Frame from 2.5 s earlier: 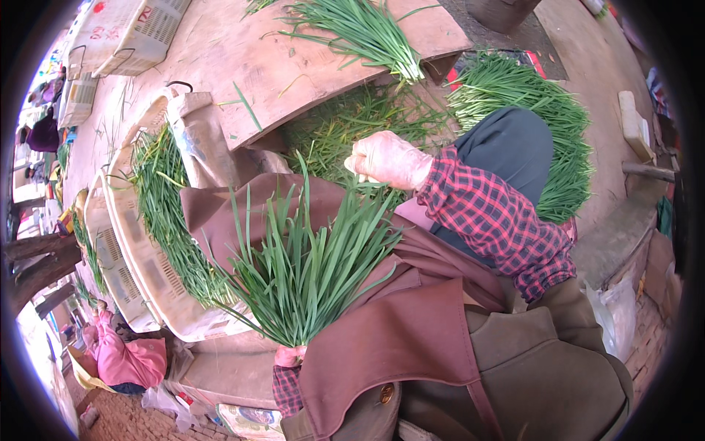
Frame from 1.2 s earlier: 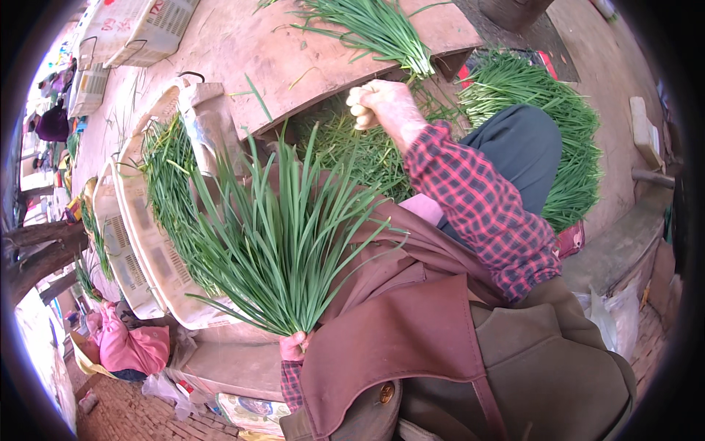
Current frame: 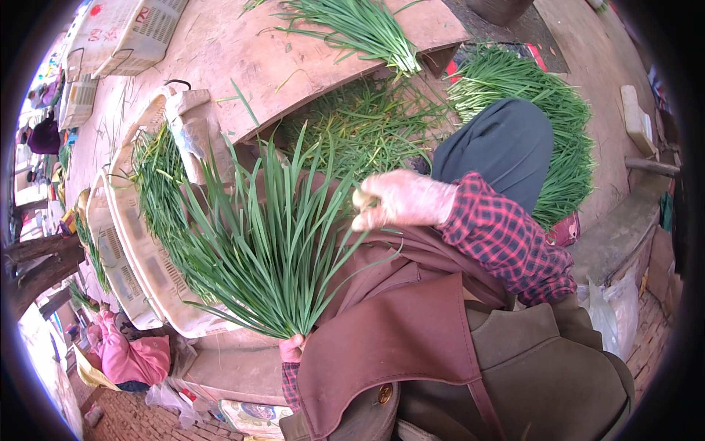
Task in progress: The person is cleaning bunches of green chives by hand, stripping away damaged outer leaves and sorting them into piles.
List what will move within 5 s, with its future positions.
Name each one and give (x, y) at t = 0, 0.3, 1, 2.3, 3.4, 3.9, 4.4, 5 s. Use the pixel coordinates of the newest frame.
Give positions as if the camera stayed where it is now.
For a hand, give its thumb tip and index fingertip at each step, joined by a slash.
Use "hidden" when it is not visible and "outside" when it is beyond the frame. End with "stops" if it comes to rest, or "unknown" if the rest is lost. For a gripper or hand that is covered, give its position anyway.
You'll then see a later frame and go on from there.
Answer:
right hand: (358, 225)/(370, 209) (360, 204)/(365, 218) (370, 165)/(368, 179) (352, 123)/(345, 125) (334, 155)/(335, 157) (340, 172)/(320, 163) (317, 162)/(315, 168) (333, 146)/(327, 149)

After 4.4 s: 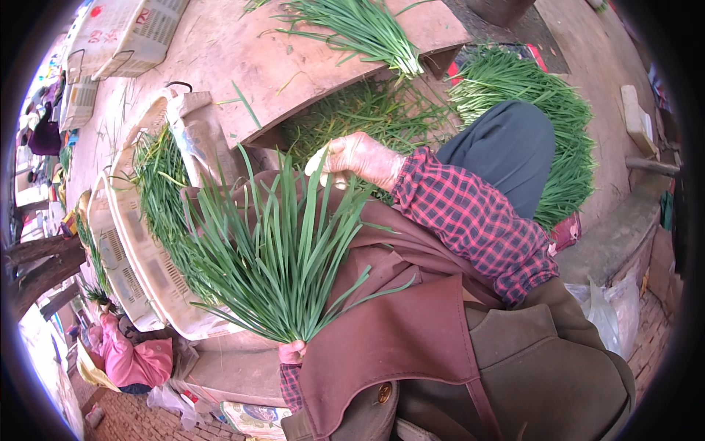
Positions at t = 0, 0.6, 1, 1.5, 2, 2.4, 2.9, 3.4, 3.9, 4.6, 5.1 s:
fanned bunch of green chives: (286, 260) (289, 262) (286, 262) (289, 260) (288, 259) (287, 259) (291, 261) (289, 265) (284, 257) (284, 240) (283, 246)
left hand: (300, 344)/(301, 331) (299, 343)/(302, 331) (300, 341)/(301, 329) (296, 340)/(302, 334) (299, 340)/(302, 329) (300, 340)/(305, 331) (302, 339)/(307, 324) (303, 340)/(308, 322) (302, 341)/(306, 325) (313, 325)/(306, 309) (315, 323)/(306, 308)
right hand: (319, 166)/(317, 172) (335, 149)/(328, 152) (307, 175)/(308, 178) (357, 121)/(351, 122) (337, 200)/(339, 197) (352, 147)/(350, 149) (348, 121)/(348, 133) (265, 184)/(257, 174) (274, 153)/(275, 153) (283, 185)/(278, 174) (270, 212)/(281, 194)

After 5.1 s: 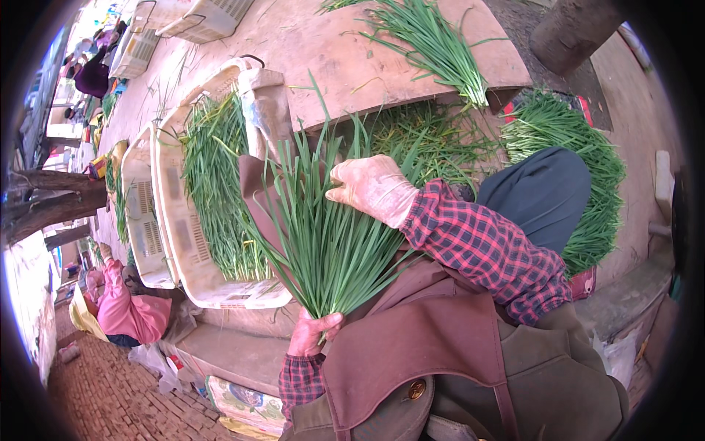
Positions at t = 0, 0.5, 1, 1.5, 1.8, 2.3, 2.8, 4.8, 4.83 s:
fanned bunch of green chives: (328, 234) (331, 233) (328, 235) (329, 232) (326, 230) (325, 228) (326, 231) (270, 173) (282, 172)
left hand: (341, 315)/(334, 299) (342, 315)/(334, 299) (341, 316)/(332, 298) (338, 318)/(333, 301) (338, 319)/(332, 300) (336, 319)/(332, 302) (336, 319)/(333, 303) (280, 274)/(265, 256) (269, 266)/(251, 244)
right hand: (330, 197)/(343, 183) (322, 193)/(334, 184) (327, 181)/(336, 180) (351, 175)/(352, 172) (356, 186)/(354, 177) (348, 196)/(343, 176) (348, 200)/(343, 185) (422, 154)/(415, 142) (422, 155)/(414, 143)

